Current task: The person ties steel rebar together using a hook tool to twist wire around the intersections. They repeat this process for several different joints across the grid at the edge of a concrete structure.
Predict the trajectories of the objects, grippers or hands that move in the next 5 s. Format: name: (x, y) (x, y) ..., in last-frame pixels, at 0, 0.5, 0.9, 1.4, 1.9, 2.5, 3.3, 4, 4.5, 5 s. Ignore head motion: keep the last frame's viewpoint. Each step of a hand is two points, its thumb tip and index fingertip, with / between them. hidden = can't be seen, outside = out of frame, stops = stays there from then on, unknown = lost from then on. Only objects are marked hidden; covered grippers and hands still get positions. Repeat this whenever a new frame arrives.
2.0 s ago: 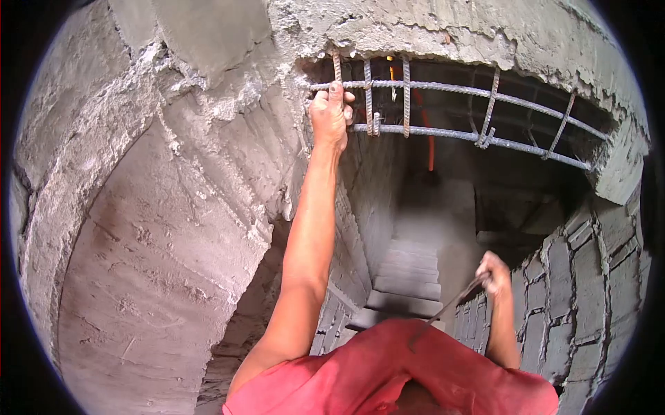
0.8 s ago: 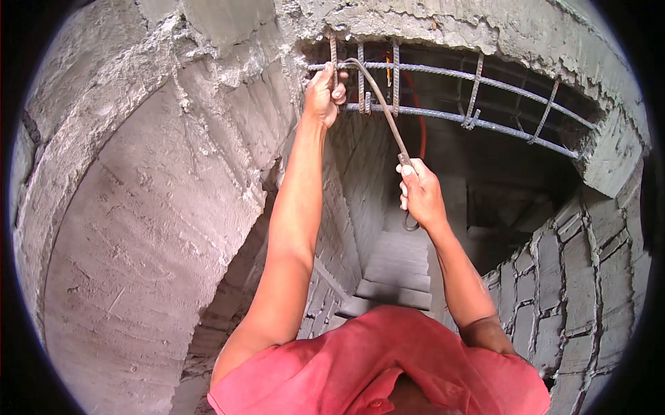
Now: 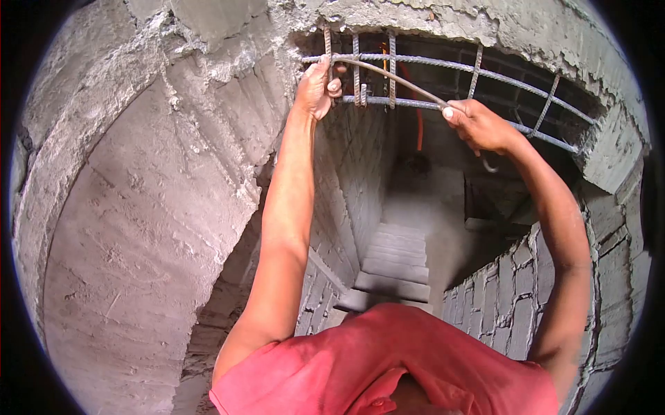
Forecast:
steel hook tool with loop handle: (424, 93) (428, 66) (405, 88) (384, 146) (399, 183) (399, 198) (479, 227) hidden hidden hidden
left hand: (322, 52)/(335, 57) (322, 52)/(335, 59) (312, 53)/(332, 55) (310, 56)/(329, 56) (302, 50)/(318, 47) (327, 55)/(330, 63) (426, 191)/(428, 190) unknown
right hand: (444, 109)/(458, 126) (459, 78)/(475, 76) (429, 105)/(442, 105) (382, 173)/(381, 188) (396, 209)/(394, 219) (396, 223)/(397, 232) (460, 253)/(459, 261) unknown

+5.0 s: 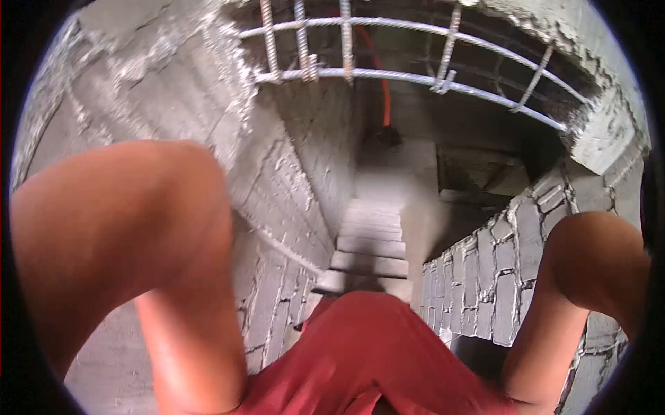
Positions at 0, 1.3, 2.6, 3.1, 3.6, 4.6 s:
steel hook tool with loop handle: hidden (391, 255) (383, 230) (389, 225) (378, 193) (333, 151)

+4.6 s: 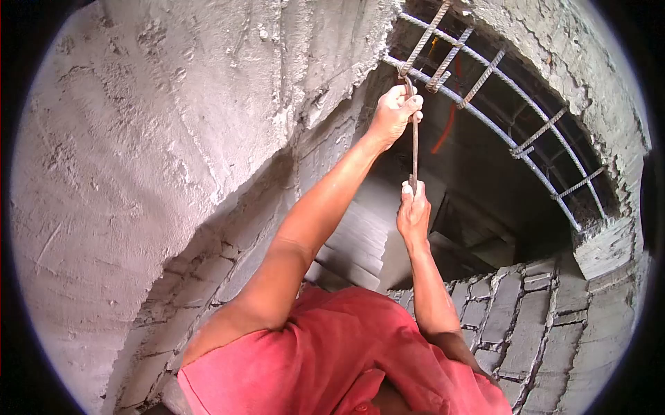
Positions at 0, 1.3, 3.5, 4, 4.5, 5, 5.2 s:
steel hook tool with loop handle: (415, 156) (468, 158) (478, 33) (400, 17) (459, 95) (483, 143) (454, 152)
left hand: (419, 94)/(417, 91) (414, 77)/(416, 89) (410, 86)/(414, 88) (405, 85)/(411, 91) unknown
right hand: (409, 183)/(409, 183) (484, 231)/(501, 211) (611, 73)/(606, 79) unknown

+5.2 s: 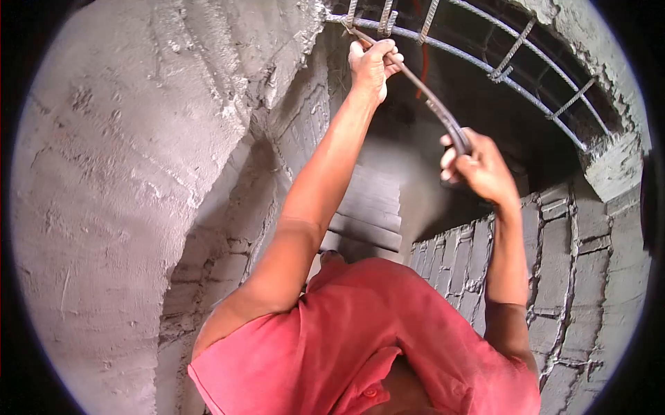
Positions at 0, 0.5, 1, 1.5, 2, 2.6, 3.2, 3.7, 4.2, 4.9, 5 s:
steel hook tool with loop handle: (423, 89) (351, 89) (384, 103) (372, 113) (364, 128) (382, 104) (314, 116) (369, 129) (317, 112) (348, 114) (348, 114)
short piece of tie wire: (349, 29) (351, 34) (355, 28) (359, 27) (378, 26) (391, 25) (350, 31) (370, 28) (346, 29) (382, 24) (382, 24)
left hand: (386, 38)/(381, 40) (361, 62)/(355, 71) (371, 58)/(383, 85) (350, 61)/(366, 83) (369, 48)/(373, 60) (379, 46)/(387, 54) (337, 77)/(324, 84) (379, 96)/(367, 105) (344, 97)/(326, 108) (376, 105)/(347, 97) (378, 105)/(349, 97)
right hand: (454, 150)/(447, 144) (330, 130)/(328, 132) (387, 164)/(390, 159) (386, 188)/(394, 185) (361, 188)/(352, 203) (404, 139)/(401, 119) (298, 170)/(296, 172) (384, 178)/(384, 185) (309, 161)/(308, 169) (354, 179)/(345, 199) (354, 179)/(347, 199)

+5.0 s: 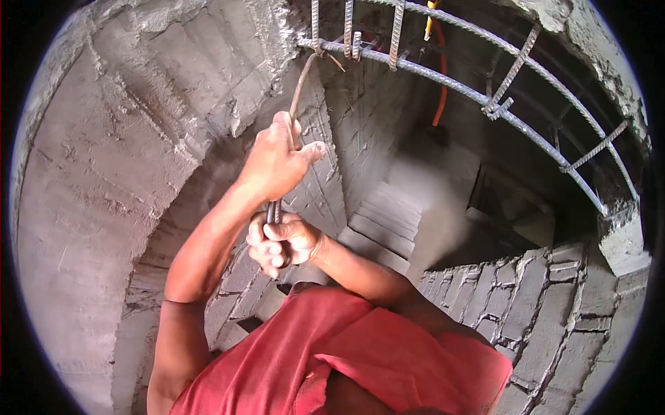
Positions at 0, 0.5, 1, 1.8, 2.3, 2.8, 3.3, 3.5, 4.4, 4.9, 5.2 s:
steel hook tool with loop handle: (281, 156) (309, 153) (332, 166) (337, 135) (365, 152) (329, 156) (325, 155) (355, 156) (346, 143) (387, 67) hidden
short piece of tie wire: (324, 53) (324, 54) (313, 58) (327, 54) (311, 58) (320, 55) (311, 56) (306, 55) (328, 55) (305, 56) (313, 56)
left hand: (322, 144)/(293, 135) (318, 129)/(313, 140) (322, 113)/(335, 131) (341, 118)/(340, 128) (345, 106)/(360, 130) (317, 124)/(328, 149) (315, 124)/(327, 150) (360, 134)/(368, 152) (340, 119)/(350, 140) (390, 26)/(404, 64) unknown
right hand: (272, 222)/(266, 238) (293, 209)/(297, 211) (333, 221)/(332, 221) (340, 178)/(329, 177) (379, 211)/(365, 216) (332, 218)/(349, 216) (335, 223)/(348, 221) (323, 259)/(331, 249) (348, 192)/(350, 199) (450, 100)/(455, 99) unknown

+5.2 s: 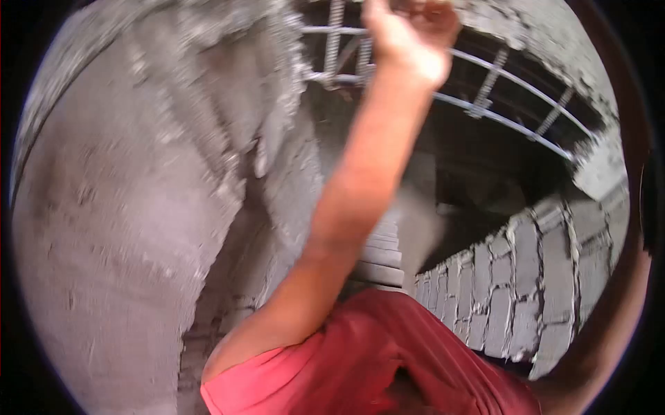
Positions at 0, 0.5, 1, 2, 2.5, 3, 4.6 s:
steel hook tool with loop handle: hidden hidden hidden (306, 171) (376, 142) (441, 118) (403, 148)

